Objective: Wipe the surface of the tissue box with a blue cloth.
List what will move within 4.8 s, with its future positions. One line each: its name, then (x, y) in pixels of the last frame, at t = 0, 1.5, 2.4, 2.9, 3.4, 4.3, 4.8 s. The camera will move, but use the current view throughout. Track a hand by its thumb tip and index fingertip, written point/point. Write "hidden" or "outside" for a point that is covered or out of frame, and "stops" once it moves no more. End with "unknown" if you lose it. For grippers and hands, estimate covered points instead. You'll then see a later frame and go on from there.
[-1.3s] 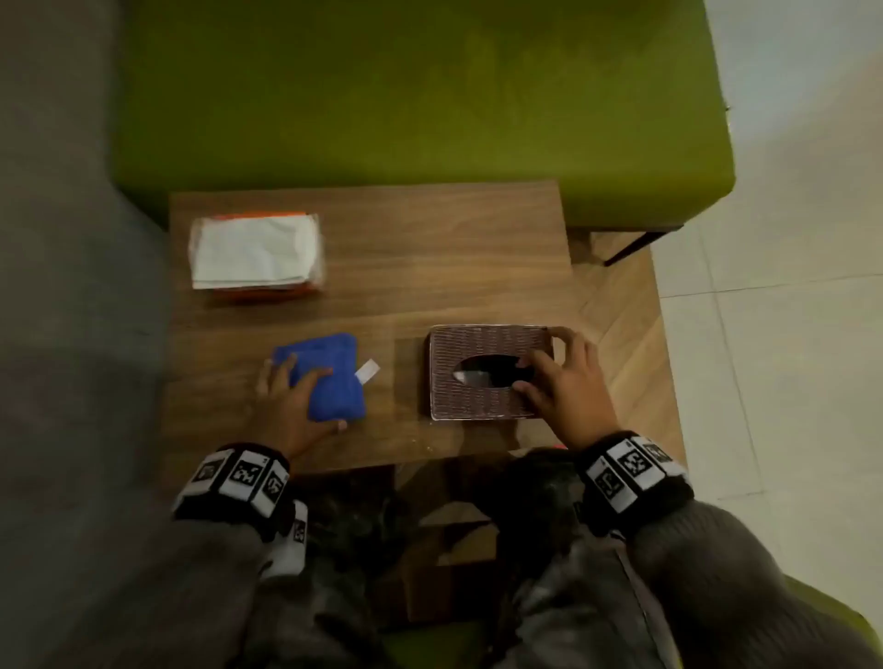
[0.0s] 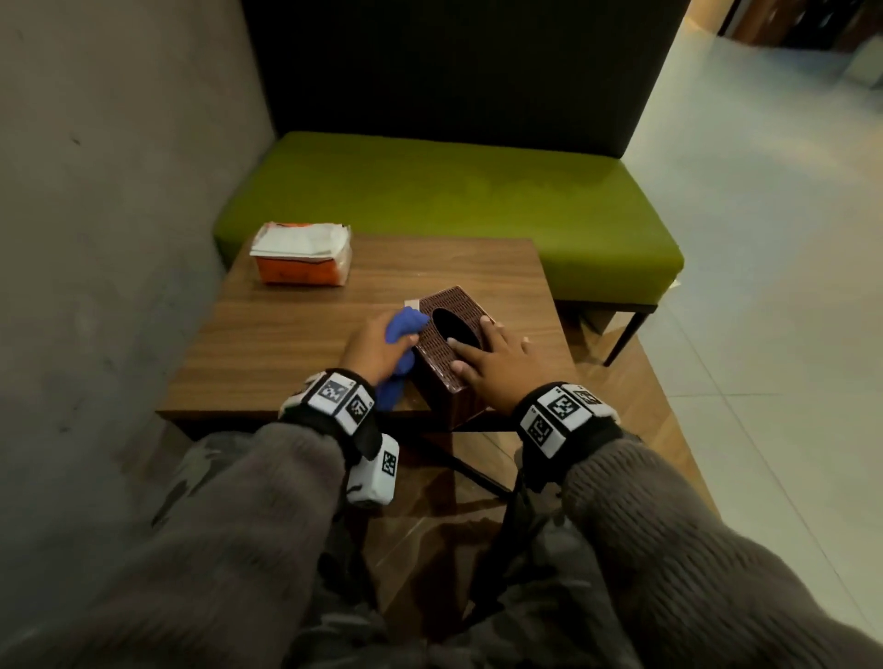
blue cloth: (400, 345) (403, 339) (392, 318) (427, 382) (397, 363) (418, 375) (406, 365)
left hand: (411, 331)/(415, 313) (391, 356)/(408, 328) (382, 324)/(397, 309) (411, 402)/(434, 370) (392, 363)/(400, 342) (426, 422)/(440, 372) (404, 390)/(411, 349)
right hand: (455, 359)/(452, 334) (463, 355)/(472, 320) (459, 356)/(472, 320) (460, 355)/(471, 319) (444, 368)/(451, 361) (462, 361)/(441, 351) (458, 358)/(438, 348)

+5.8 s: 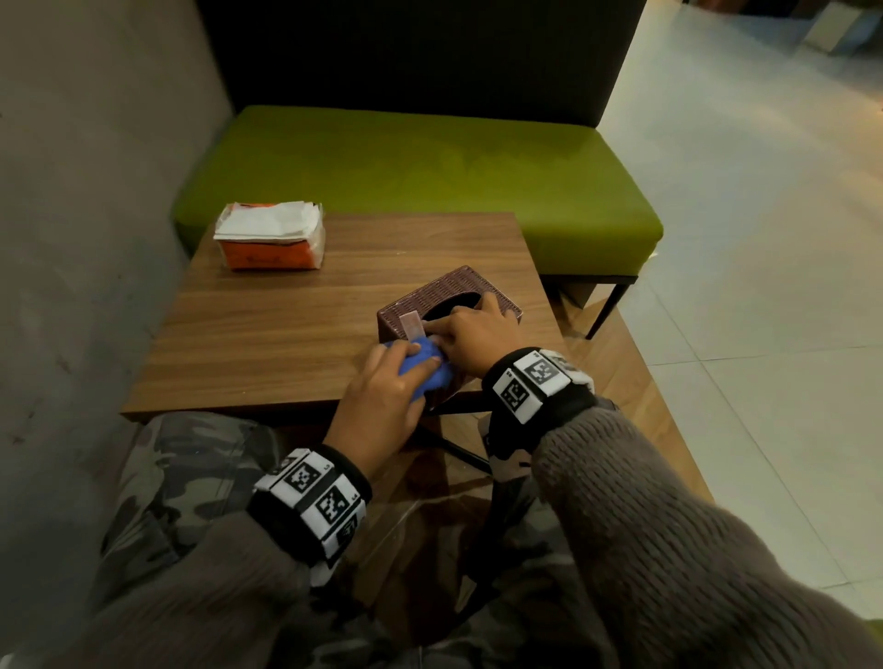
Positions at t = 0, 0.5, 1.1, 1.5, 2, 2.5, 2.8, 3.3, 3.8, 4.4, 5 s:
blue cloth: (424, 367) (377, 321) (428, 368) (441, 380) (444, 378) (377, 333) (363, 344) (374, 303) (377, 324) (342, 332) (340, 342)
brown woven tissue box: (447, 323) (447, 332) (443, 330) (433, 328) (432, 327) (441, 334) (440, 328) (434, 321) (425, 315) (409, 331) (401, 329)
left hand: (416, 406)/(434, 365) (370, 340)/(381, 308) (423, 397)/(435, 351) (432, 411)/(449, 363) (436, 417)/(459, 373) (373, 356)/(389, 320) (361, 358)/(378, 322) (363, 325)/(382, 293) (353, 344)/(387, 320) (338, 344)/(340, 310) (337, 351)/(342, 322)
right hand: (433, 336)/(418, 321) (445, 341)/(436, 319) (451, 338)/(438, 320) (442, 337)/(433, 318) (442, 341)/(432, 321) (446, 337)/(430, 304) (445, 352)/(505, 302) (448, 379)/(508, 298) (440, 350)/(455, 353) (409, 331)/(408, 289) (405, 330)/(406, 290)

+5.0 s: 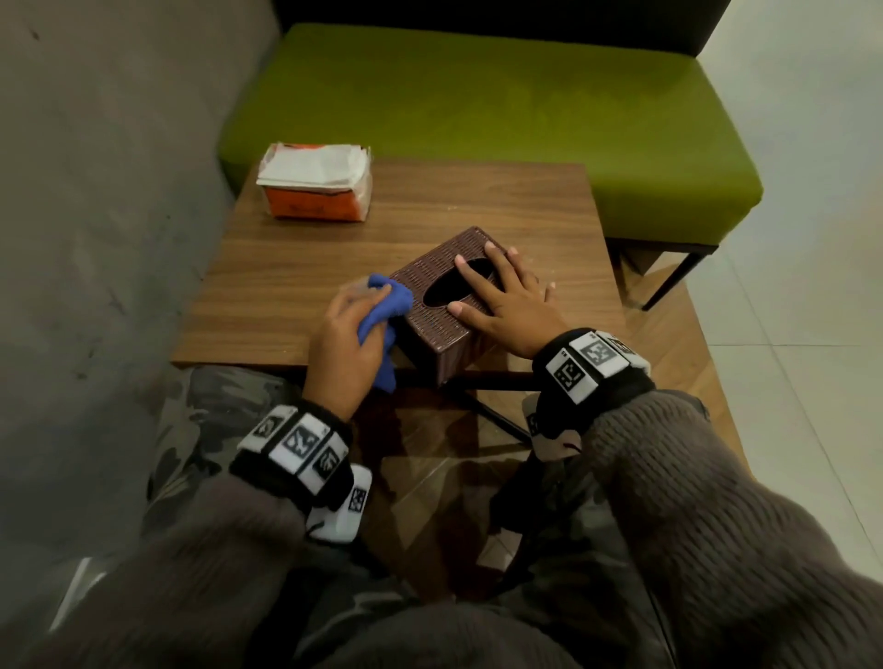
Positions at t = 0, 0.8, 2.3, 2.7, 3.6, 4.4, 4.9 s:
blue cloth: (384, 312) (427, 324) (412, 325) (441, 268) (469, 297) (468, 304) (437, 274)
brown woven tissue box: (448, 301) (451, 290) (469, 293) (478, 289) (461, 289) (460, 290) (469, 295)
left hand: (380, 322)/(387, 290) (440, 352)/(457, 325) (423, 333)/(441, 308) (451, 252)/(435, 230) (460, 315)/(467, 290) (465, 319)/(471, 287) (436, 292)/(440, 262)
right hand: (453, 304)/(457, 256) (454, 302)/(459, 254) (461, 345)/(487, 265) (445, 350)/(536, 258) (458, 354)/(532, 280) stops

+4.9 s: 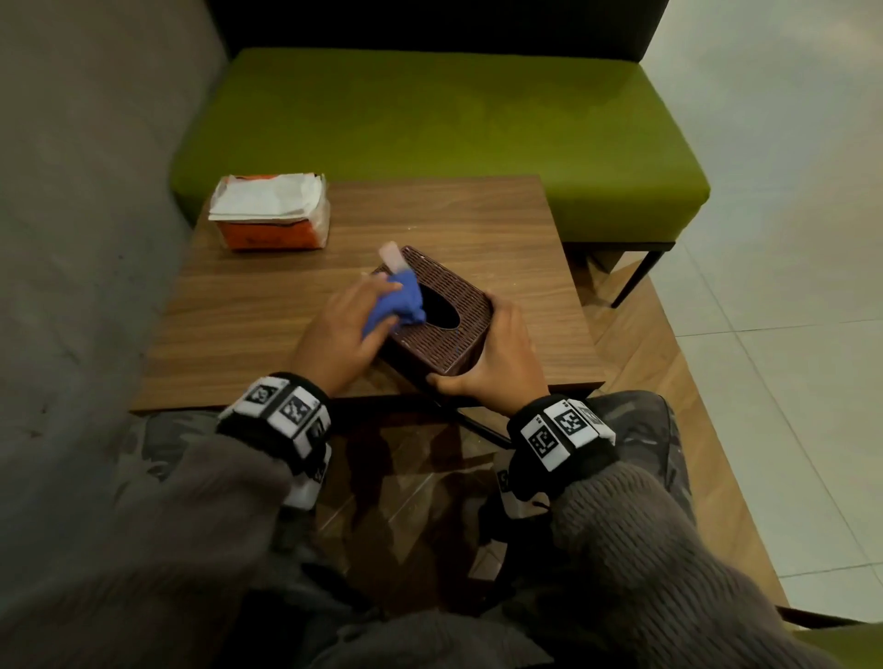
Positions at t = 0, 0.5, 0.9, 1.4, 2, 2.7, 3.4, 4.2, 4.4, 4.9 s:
blue cloth: (396, 302) (408, 365) (388, 312) (391, 330) (410, 356) (365, 299) (379, 325) (448, 281) (453, 316) (393, 313)
brown woven tissue box: (430, 319) (429, 330) (431, 337) (436, 342) (423, 326) (420, 333) (416, 322) (403, 315) (403, 316) (424, 320)
left hand: (395, 321)/(398, 290) (411, 387)/(417, 349) (385, 330)/(394, 295) (390, 344)/(392, 312) (397, 379)/(420, 343) (365, 313)/(377, 284) (377, 347)/(391, 316) (453, 296)/(459, 269) (463, 343)/(474, 322) (396, 323)/(395, 302)
right hand: (428, 377)/(486, 295) (454, 316)/(475, 280) (453, 311)/(461, 273) (455, 304)/(458, 261) (455, 327)/(467, 298) (454, 316)/(451, 298) (428, 382)/(470, 284) (425, 382)/(468, 292) (411, 364)/(482, 292) (424, 378)/(480, 287)

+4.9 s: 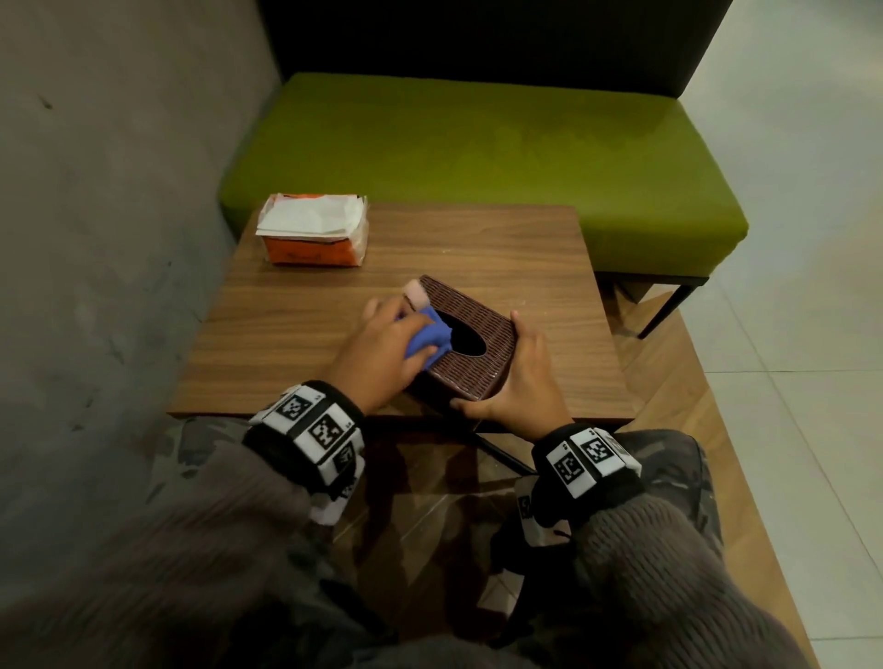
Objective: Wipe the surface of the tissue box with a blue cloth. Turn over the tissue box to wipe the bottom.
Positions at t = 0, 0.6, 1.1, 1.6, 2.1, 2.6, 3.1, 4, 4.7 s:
blue cloth: (428, 337) (450, 344) (415, 352) (447, 354) (451, 368) (416, 356) (416, 366) (414, 331) (414, 433)
brown woven tissue box: (457, 345) (460, 345) (444, 356) (455, 335) (434, 341) (437, 368) (437, 373) (452, 352) (439, 313)
left hand: (430, 347)/(430, 326) (458, 347)/(455, 332) (419, 348)/(431, 332) (454, 345)/(439, 336) (458, 373)/(452, 360) (423, 364)/(424, 354) (424, 367)/(432, 361) (396, 332)/(417, 317) (451, 363)/(399, 331)
right hand: (453, 403)/(514, 316) (454, 400)/(511, 313) (478, 403)/(493, 301) (423, 404)/(478, 324) (417, 412)/(471, 330) (439, 428)/(460, 328) (457, 421)/(454, 327) (469, 386)/(460, 339) (438, 390)/(461, 350)

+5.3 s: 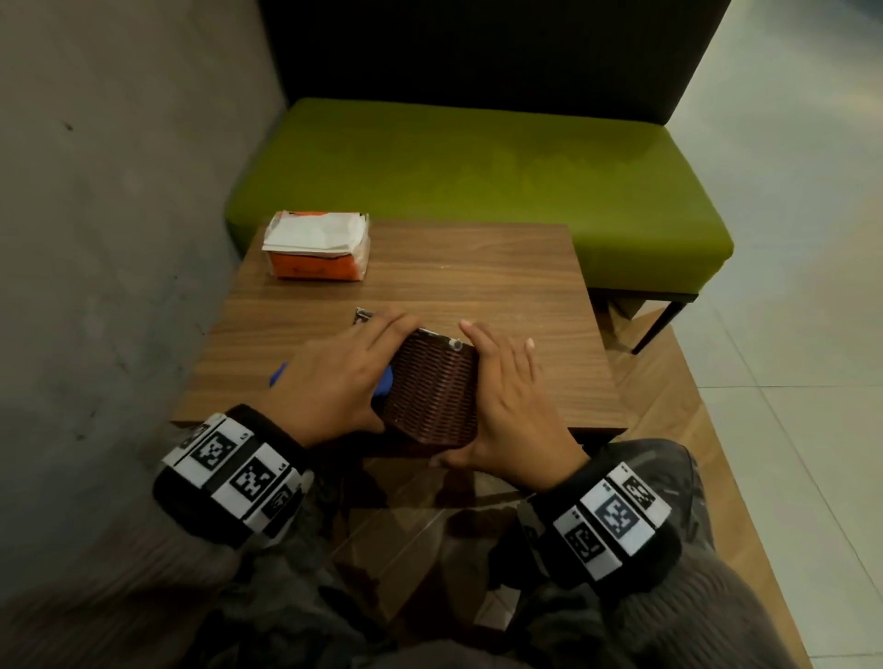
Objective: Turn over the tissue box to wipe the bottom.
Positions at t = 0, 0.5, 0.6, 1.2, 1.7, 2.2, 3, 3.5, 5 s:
blue cloth: (375, 381) (346, 349) (391, 350) (412, 373) (481, 386) (470, 348) (427, 355) (360, 318) (383, 347)
brown woven tissue box: (422, 381) (458, 367) (458, 366) (450, 380) (422, 363) (429, 370) (445, 394) (440, 386) (476, 373)
left hand: (386, 429)/(422, 319) (319, 310)/(340, 315) (388, 321)/(356, 294) (425, 378)/(427, 346) (479, 401)/(490, 365) (476, 366)/(483, 334) (429, 379)/(440, 334) (378, 323)/(371, 301) (391, 341)/(382, 322)
right hand: (432, 461)/(462, 323) (456, 438)/(509, 343) (449, 438)/(500, 345) (442, 437)/(496, 354) (435, 428)/(495, 346) (437, 427)/(498, 345) (445, 457)/(504, 369) (451, 457)/(510, 368) (468, 453)/(537, 367)

